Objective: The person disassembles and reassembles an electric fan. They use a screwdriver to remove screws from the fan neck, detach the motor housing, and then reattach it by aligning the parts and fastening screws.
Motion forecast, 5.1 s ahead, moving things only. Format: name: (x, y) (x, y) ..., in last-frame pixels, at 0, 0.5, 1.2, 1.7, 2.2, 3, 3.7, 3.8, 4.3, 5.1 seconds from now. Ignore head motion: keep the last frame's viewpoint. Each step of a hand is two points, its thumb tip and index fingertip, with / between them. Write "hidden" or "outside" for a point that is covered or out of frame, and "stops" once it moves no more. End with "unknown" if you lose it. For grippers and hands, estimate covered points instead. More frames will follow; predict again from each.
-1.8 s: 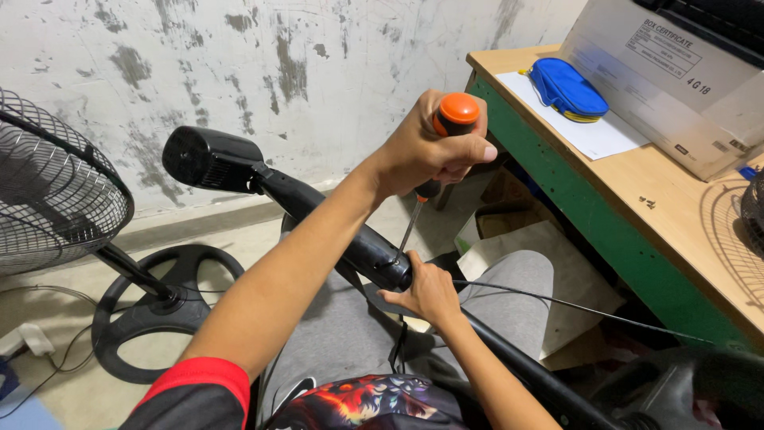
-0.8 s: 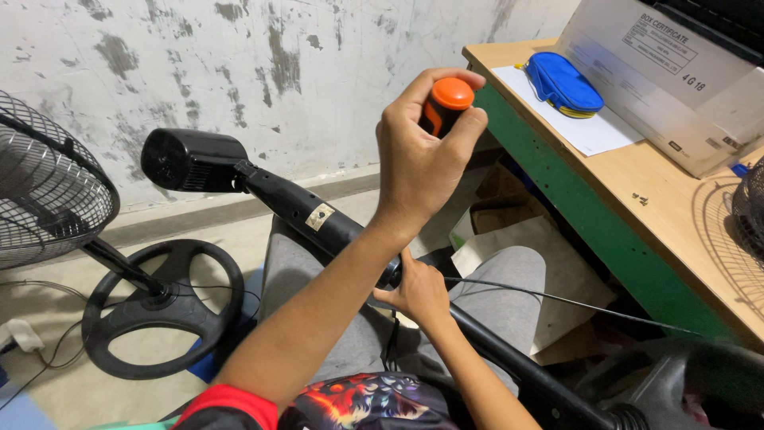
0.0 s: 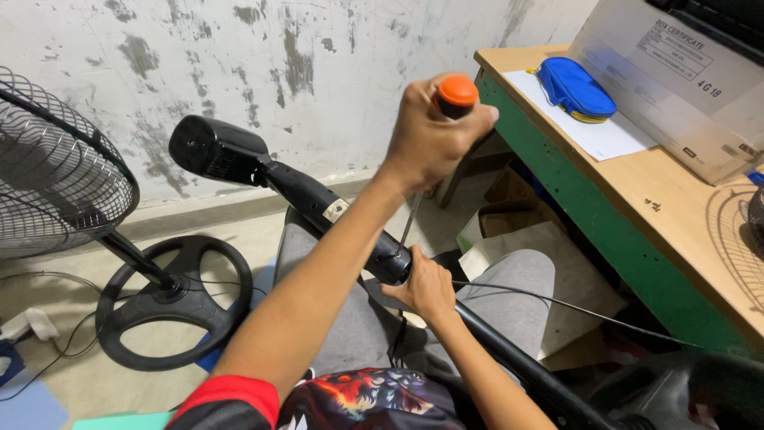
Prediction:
orange and black screwdriver: (430, 165) (426, 178) (476, 115) (562, 168) (701, 208) (696, 218) stops
black pedestal fan without blades or guard: (380, 252) (375, 248) (384, 253) (384, 253) (384, 253) (374, 253) (381, 254) (382, 255) (376, 251) (365, 235)
left hand: (493, 110)/(469, 129) (489, 130)/(460, 135) (509, 27)/(502, 79) (425, 104)/(433, 85) (301, 153)/(287, 143) (281, 161)/(265, 182) (373, 212)/(358, 214) (373, 211)/(357, 215) (351, 201)/(332, 176) (274, 152)/(275, 164)
right hand: (382, 286)/(412, 256) (385, 284)/(413, 256) (421, 244)/(444, 217) (582, 226)/(578, 226) (714, 253)/(719, 257) (678, 237)/(705, 228) (396, 295)/(417, 257) (396, 298)/(417, 259) (420, 310)/(438, 297) (413, 292)/(428, 269)

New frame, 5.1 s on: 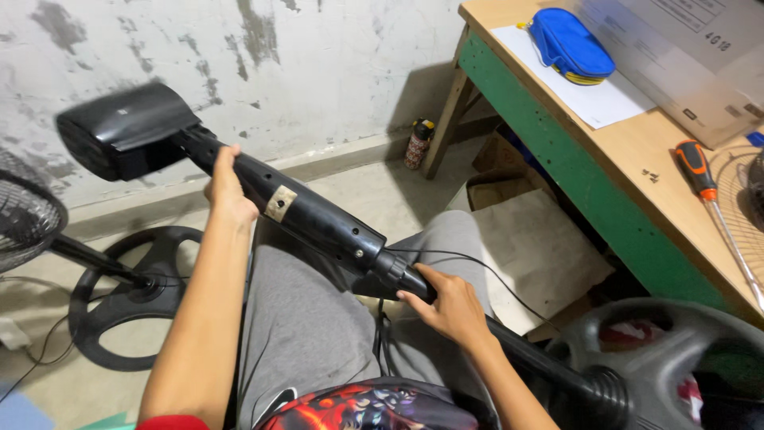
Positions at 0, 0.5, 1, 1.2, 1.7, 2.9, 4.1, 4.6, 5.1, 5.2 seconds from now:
black pedestal fan without blades or guard: (346, 236) (351, 178) (340, 165) (336, 168) (338, 164) (300, 134) (373, 88) (425, 95) (407, 106) (407, 107)
left hand: (237, 145)/(241, 159) (209, 42)/(214, 57) (214, 48)/(220, 59) (214, 59)/(215, 67) (237, 58)/(238, 71) (163, 32)/(162, 41) (390, 19)/(381, 16) (473, 25)/outside (450, 55)/outside (447, 62)/outside
right hand: (402, 296)/(418, 268) (392, 238)/(409, 204) (385, 226)/(399, 198) (382, 222)/(393, 191) (379, 218)/(396, 193) (369, 193)/(389, 186) (370, 123)/(384, 72) (387, 106)/(440, 86) (396, 129)/(422, 88) (391, 126)/(419, 94)

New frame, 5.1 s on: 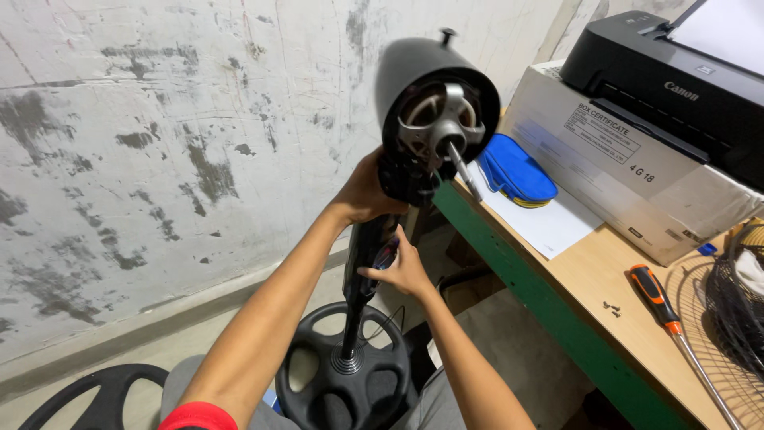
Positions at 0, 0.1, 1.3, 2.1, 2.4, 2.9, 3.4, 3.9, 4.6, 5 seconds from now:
black pedestal fan without blades or guard: (370, 253) (370, 253) (361, 242) (362, 240) (361, 242) (364, 243) (364, 241) (365, 241) (359, 240) (365, 239)
left hand: (409, 208)/(410, 148) (406, 214)/(413, 153) (403, 187)/(386, 148) stops
right hand: (362, 269)/(386, 222) (357, 265)/(383, 228) (378, 237)/(392, 207) (374, 238)/(391, 212) (373, 240)/(390, 214) (368, 253)/(382, 222) (367, 257)/(384, 223) (367, 262)/(385, 227) (371, 263)/(386, 243) (372, 253)/(383, 231)

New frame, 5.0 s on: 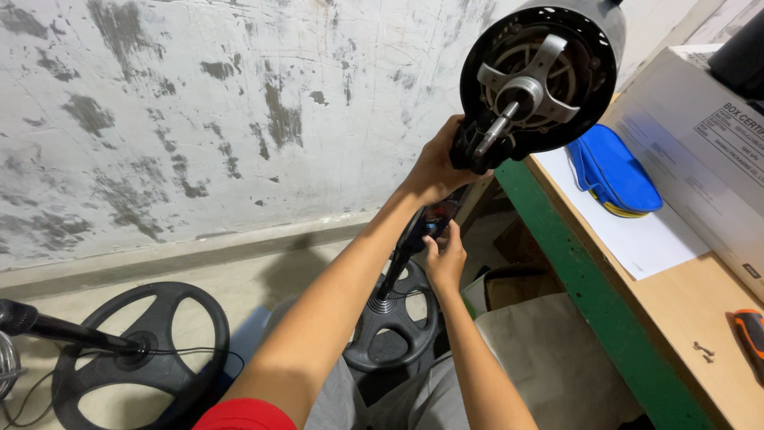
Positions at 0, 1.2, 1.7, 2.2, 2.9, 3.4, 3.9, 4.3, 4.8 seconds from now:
black pedestal fan without blades or guard: (427, 223) (426, 221) (423, 227) (422, 226) (438, 234) (449, 248) (432, 281) (432, 286) (448, 305)
left hand: (491, 173)/(479, 125) (487, 175)/(477, 125) (488, 176)/(478, 122) (487, 176)/(478, 123) (494, 169)/(482, 142) (503, 167)/(492, 145) (487, 195)/(471, 169) (493, 211)/(469, 162) (474, 187)/(429, 71)
right hand: (427, 237)/(445, 217) (428, 227)/(447, 202) (416, 247)/(444, 216) (414, 261)/(435, 237) (611, 324)/(634, 314) (729, 389)/(750, 382) (705, 370)/(714, 365) (707, 360)/(710, 365) (699, 308)/(745, 305)

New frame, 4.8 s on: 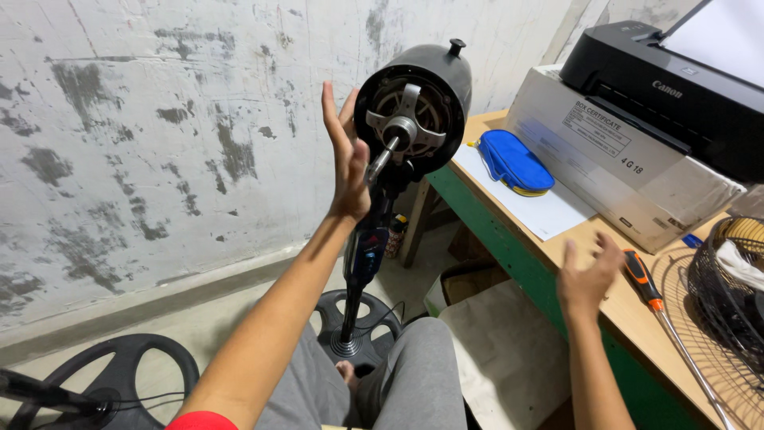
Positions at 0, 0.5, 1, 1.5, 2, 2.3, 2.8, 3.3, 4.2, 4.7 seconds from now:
black pedestal fan without blades or guard: (366, 248) (359, 242) (354, 236) (353, 246) (356, 237) (357, 241) (359, 243) stops
left hand: (358, 151)/(327, 87) (363, 81)/(382, 56) (370, 92)/(366, 56) (377, 94)/(360, 59) (366, 82)/(388, 55) (365, 71)/(404, 55) (373, 77)/(405, 62) (371, 168)/(385, 142) (406, 201)/(378, 151) (407, 195)/(389, 157)
right hand: (571, 242)/(599, 233) (478, 100)/(464, 80) (478, 87)/(441, 70) (483, 83)/(426, 80) (469, 98)/(462, 81) (466, 97)/(473, 83) (469, 114)/(472, 97) (460, 170)/(417, 151) (387, 186)/(396, 184) (378, 177)/(397, 162)

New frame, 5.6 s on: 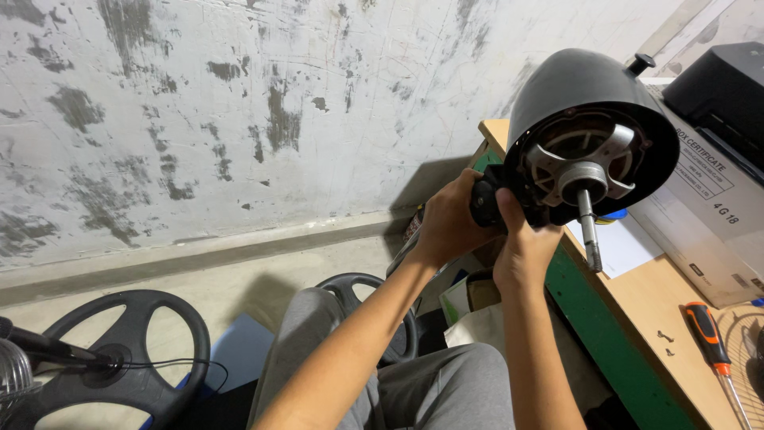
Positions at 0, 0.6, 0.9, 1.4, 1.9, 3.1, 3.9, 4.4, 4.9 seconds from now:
black pedestal fan without blades or guard: (437, 257) (438, 259) (435, 261) (433, 263) (433, 270) (444, 267) (435, 276) stops
left hand: (511, 216)/(484, 184) (508, 223)/(488, 180) (504, 226)/(491, 181) (505, 226)/(493, 181) (502, 227)/(489, 184) (489, 230)/(483, 180) (489, 233)/(488, 178) (493, 235)/(487, 185) (492, 226)/(483, 174)
right hand: (503, 199)/(530, 178) (503, 207)/(524, 186) (504, 209)/(523, 185) (505, 214)/(522, 195) (687, 90)/(662, 76) (670, 116)/(636, 62) (594, 205)/(635, 88) (553, 212)/(542, 154) (527, 203)/(531, 149)

